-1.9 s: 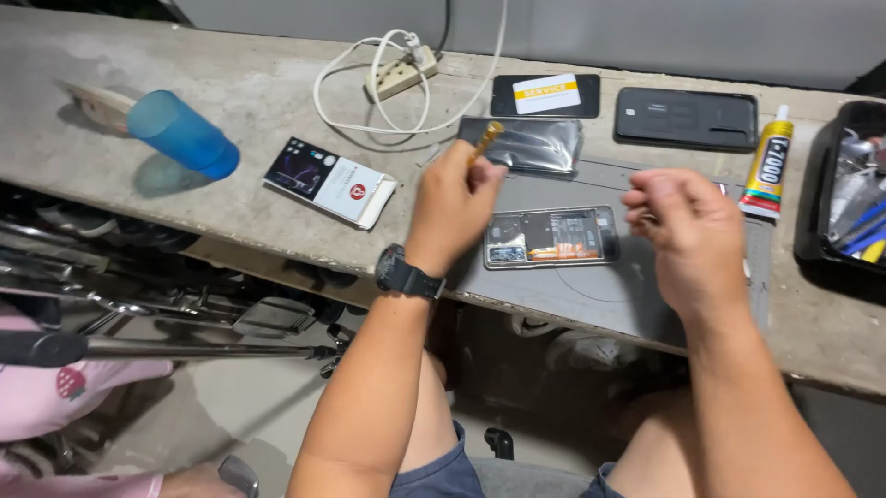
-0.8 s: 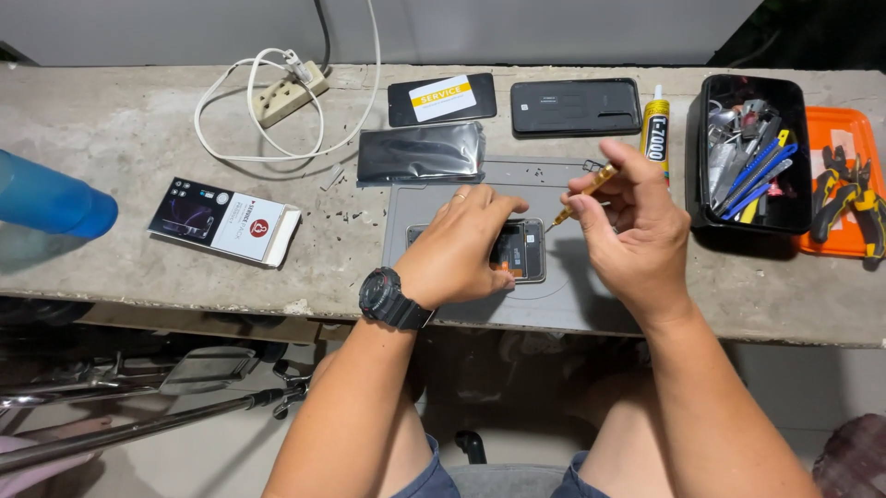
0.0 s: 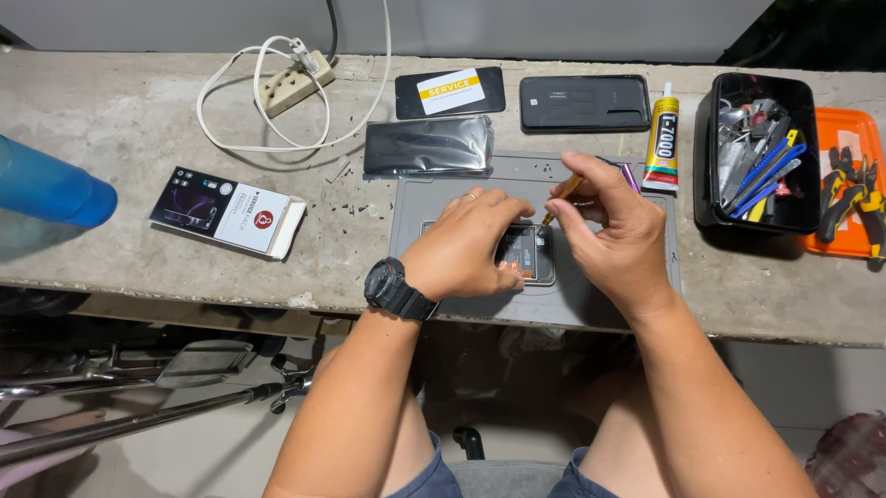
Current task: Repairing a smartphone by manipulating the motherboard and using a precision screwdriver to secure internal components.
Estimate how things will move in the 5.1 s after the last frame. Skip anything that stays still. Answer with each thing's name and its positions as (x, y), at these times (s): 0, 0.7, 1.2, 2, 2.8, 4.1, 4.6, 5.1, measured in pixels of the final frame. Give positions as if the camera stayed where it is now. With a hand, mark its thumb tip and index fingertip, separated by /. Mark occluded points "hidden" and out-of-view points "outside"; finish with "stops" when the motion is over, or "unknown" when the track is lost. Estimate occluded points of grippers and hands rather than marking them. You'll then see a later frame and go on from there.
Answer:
gold precision screwdriver: (559, 199) (558, 195) (565, 196) (561, 201) (487, 182) (497, 188) (505, 188) (523, 176)
metal tweezers: hidden hidden hidden hidden (582, 206) (550, 234) (549, 234) (580, 222)
left hand: (519, 287)/(525, 213) (557, 218)/(563, 213) (556, 230)/(545, 213) (565, 234)/(570, 208) (542, 165)/(488, 206) (496, 195)/(509, 202) (501, 196)/(516, 198) (509, 189)/(525, 174)
right hand: (552, 200)/(568, 155) (556, 196)/(550, 159) (551, 205)/(561, 163) (561, 201)/(559, 162) (591, 219)/(586, 202) (569, 240)/(558, 240) (569, 239)/(555, 237) (593, 230)/(584, 221)

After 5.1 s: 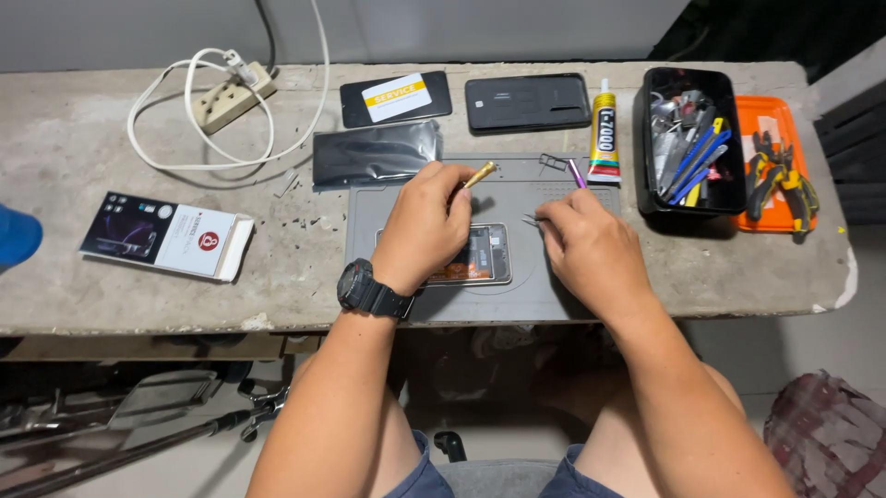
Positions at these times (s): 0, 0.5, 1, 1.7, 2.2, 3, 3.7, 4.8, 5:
opened smartphone with exposed internals: (454, 256) (454, 256) (454, 256) (427, 215) (425, 179) (436, 253) (436, 255) (446, 264) (445, 265)
gold precision screwdriver: (475, 178) (548, 221) (537, 227) (529, 224) (529, 233) (529, 247) (517, 233) (508, 203) (505, 202)
left hand: (462, 192)/(477, 177) (535, 224)/(545, 191) (463, 284)/(463, 217) (433, 214)/(452, 205) (422, 185)/(432, 180) (449, 239)/(446, 229) (458, 276)/(447, 224) (471, 285)/(470, 232) (471, 287)/(470, 231)
right hand: (548, 226)/(539, 218) (554, 226)/(548, 216) (558, 241)/(569, 251) (548, 210)/(533, 180) (507, 217)/(504, 212) (522, 166)/(526, 166) (545, 248)/(528, 224) (507, 203)/(516, 151) (505, 203)/(514, 151)

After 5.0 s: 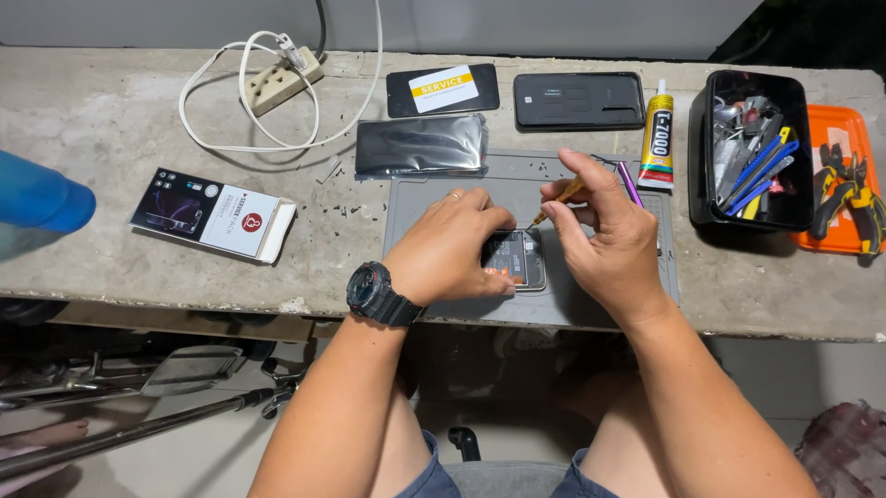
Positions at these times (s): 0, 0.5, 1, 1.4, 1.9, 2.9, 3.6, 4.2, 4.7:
gold precision screwdriver: (556, 202) (544, 202) (536, 199) (542, 199) (554, 194) (555, 197) (546, 196) (548, 192) (588, 184)
left hand: (507, 286)/(508, 229) (506, 283)/(506, 228) (508, 284)/(508, 225) (526, 230)/(537, 171) (542, 229)/(554, 208) (528, 224)/(531, 222) (498, 292)/(477, 225) (502, 306)/(487, 220) (510, 227)/(508, 235)
right hand: (551, 202)/(566, 149) (530, 198)/(543, 156) (527, 205)/(518, 168) (541, 200)/(530, 155) (538, 198)/(537, 165) (528, 210)/(528, 177) (535, 215)/(528, 182) (536, 218)/(528, 184) (567, 208)/(566, 173)

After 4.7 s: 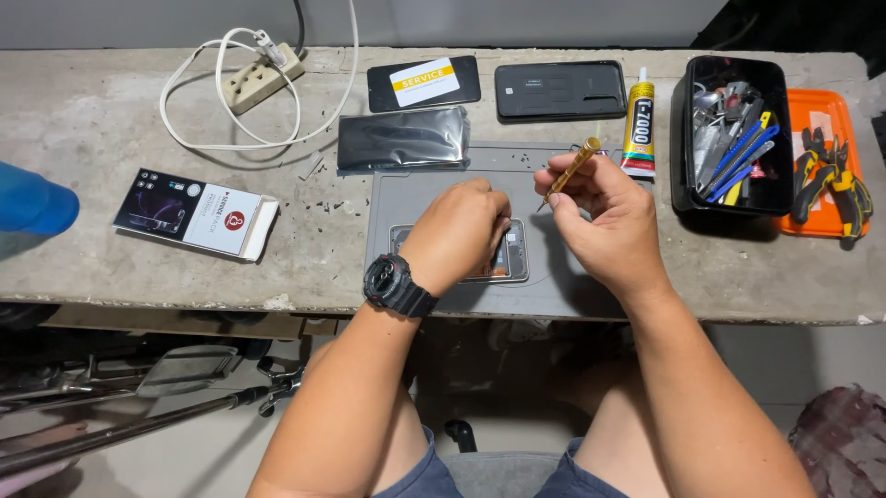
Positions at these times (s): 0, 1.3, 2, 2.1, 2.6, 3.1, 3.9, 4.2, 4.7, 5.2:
gold precision screwdriver: (569, 173) (597, 159) (625, 144) (626, 143) (625, 145) (603, 152) (593, 153) (562, 171) (545, 211) (536, 212)
left hand: (497, 219)/(495, 228) (505, 143)/(494, 151) (513, 142)/(515, 143) (531, 159)/(541, 158) (506, 163)/(506, 170) (503, 148)/(518, 145) (511, 140)/(514, 141) (500, 147)/(507, 141) (463, 265)/(457, 206) (479, 286)/(481, 218)
right hand: (551, 199)/(549, 163) (588, 188)/(584, 154) (610, 175)/(610, 139) (611, 173)/(613, 138) (611, 177)/(610, 142) (591, 182)/(590, 147) (586, 181)/(581, 150) (565, 203)/(559, 178) (566, 233)/(557, 209) (552, 227)/(543, 219)

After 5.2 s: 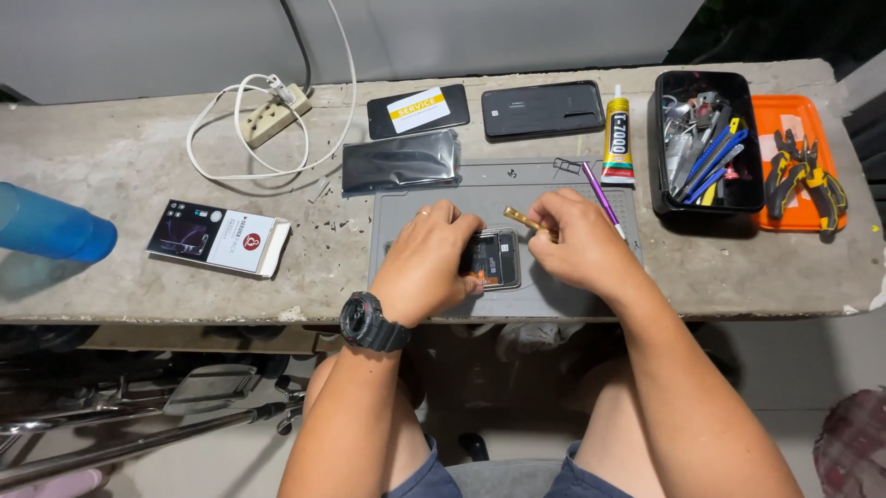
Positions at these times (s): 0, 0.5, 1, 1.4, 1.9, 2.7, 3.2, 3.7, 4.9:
opened smartphone with exposed internals: (464, 263) (472, 258) (481, 199) (479, 200) (469, 192) (482, 241) (473, 243) (483, 261) (483, 263)
gold precision screwdriver: (526, 221) (539, 206) (554, 198) (552, 195) (559, 189) (543, 195) (547, 193) (569, 189) (521, 203)
left hand: (476, 293)/(476, 230) (488, 258)/(478, 221) (464, 183)/(451, 175) (460, 189)/(448, 174) (445, 187)/(434, 170) (473, 283)/(478, 208) (464, 282)/(461, 210) (473, 296)/(473, 231) (481, 307)/(475, 238)
right hand: (541, 235)/(533, 228) (524, 227)/(514, 219) (527, 207)/(515, 205) (527, 206)/(516, 198) (539, 200)/(528, 191) (535, 208)/(515, 197) (547, 207)/(535, 194) (561, 190)/(561, 170) (502, 215)/(509, 169)

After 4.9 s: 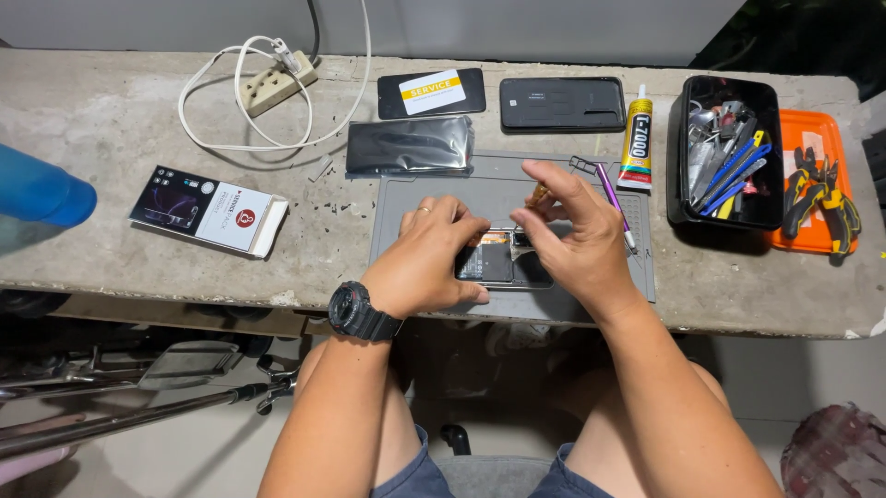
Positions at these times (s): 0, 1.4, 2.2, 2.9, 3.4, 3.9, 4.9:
gold precision screwdriver: (539, 199) (535, 194) (530, 198) (587, 186) (601, 191) (603, 189) (635, 144)
left hand: (485, 303)/(484, 231) (529, 220)/(528, 172) (510, 229)/(509, 230) (512, 233)/(507, 239) (513, 224)/(500, 233) (486, 173)/(481, 160) (536, 183)/(536, 177)
right hand: (517, 211)/(530, 163) (517, 203)/(516, 164) (527, 195)/(531, 152) (591, 177)/(609, 131) (603, 183)/(623, 139) (606, 182)/(623, 138) (606, 171)/(596, 159)

